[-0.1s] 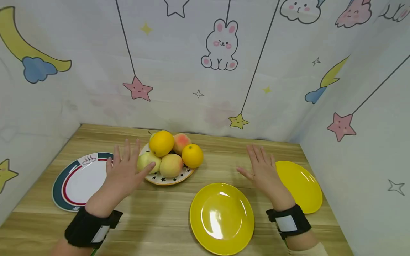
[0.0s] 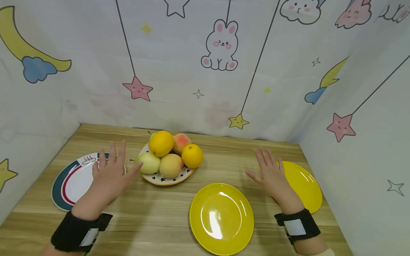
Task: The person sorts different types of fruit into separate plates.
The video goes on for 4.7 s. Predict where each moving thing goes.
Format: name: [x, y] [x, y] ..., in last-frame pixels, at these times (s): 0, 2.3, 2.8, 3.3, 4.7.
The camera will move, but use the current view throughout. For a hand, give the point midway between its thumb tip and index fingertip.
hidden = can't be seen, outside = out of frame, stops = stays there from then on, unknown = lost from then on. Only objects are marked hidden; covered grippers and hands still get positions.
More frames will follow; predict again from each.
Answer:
white plate with green and red rim: [85, 181] hidden [105, 205] [112, 211] [137, 220]
small yellow plate: [297, 187] [295, 186] [288, 181] hidden [233, 161]
right hand: [246, 160] [314, 198] [306, 189] unknown

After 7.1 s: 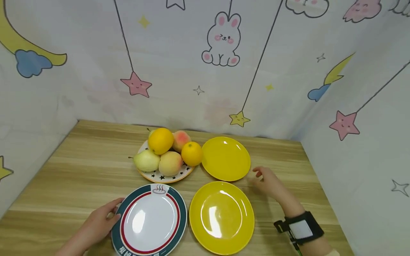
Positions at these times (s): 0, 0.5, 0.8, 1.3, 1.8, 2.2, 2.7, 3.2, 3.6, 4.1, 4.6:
large yellow plate: [222, 218] [221, 217] [225, 220] [231, 223] stops
left hand: [122, 204] [122, 205] [122, 205] [126, 207] [127, 208] stops
right hand: [247, 175] [245, 208] [247, 213] [253, 218] [255, 218] [255, 217] [254, 215] [254, 211] [250, 174] [200, 144] [182, 148]

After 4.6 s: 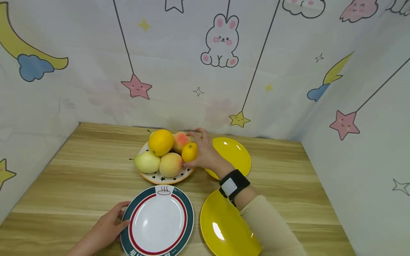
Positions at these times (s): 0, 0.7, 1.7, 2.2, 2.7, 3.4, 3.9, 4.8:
yellow lemon: [192, 154] [191, 153] [191, 153] [193, 150] [194, 149] [186, 149] [171, 157] [148, 183]
right hand: [183, 149] [182, 153] [182, 152] [185, 150] [186, 149] [177, 150] [163, 158] [141, 185]

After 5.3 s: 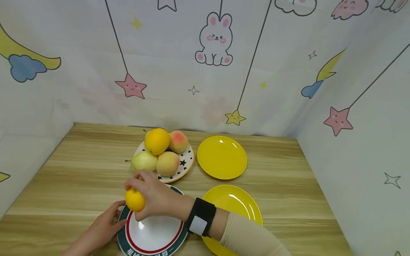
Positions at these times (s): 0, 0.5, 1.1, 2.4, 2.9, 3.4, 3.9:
yellow lemon: [136, 199] [138, 208] [141, 209] [134, 211] stops
right hand: [130, 201] [131, 210] [134, 211] [131, 194] [144, 163] [148, 143] [144, 136]

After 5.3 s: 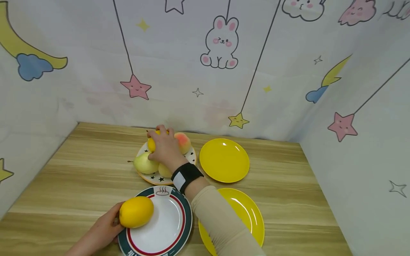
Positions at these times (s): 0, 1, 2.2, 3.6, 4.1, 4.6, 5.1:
yellow lemon: [157, 142] [157, 142] [162, 169] [163, 216] stops
right hand: [146, 145] [148, 146] [153, 174] [155, 225] [156, 224] [155, 224] [151, 222]

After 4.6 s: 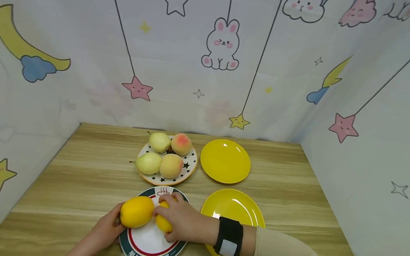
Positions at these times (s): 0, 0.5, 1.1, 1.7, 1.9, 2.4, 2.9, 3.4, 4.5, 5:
right hand: [156, 224] [153, 222] [130, 211] [125, 216] [126, 217] [133, 217] [133, 219] [136, 223] [192, 187] [238, 185]

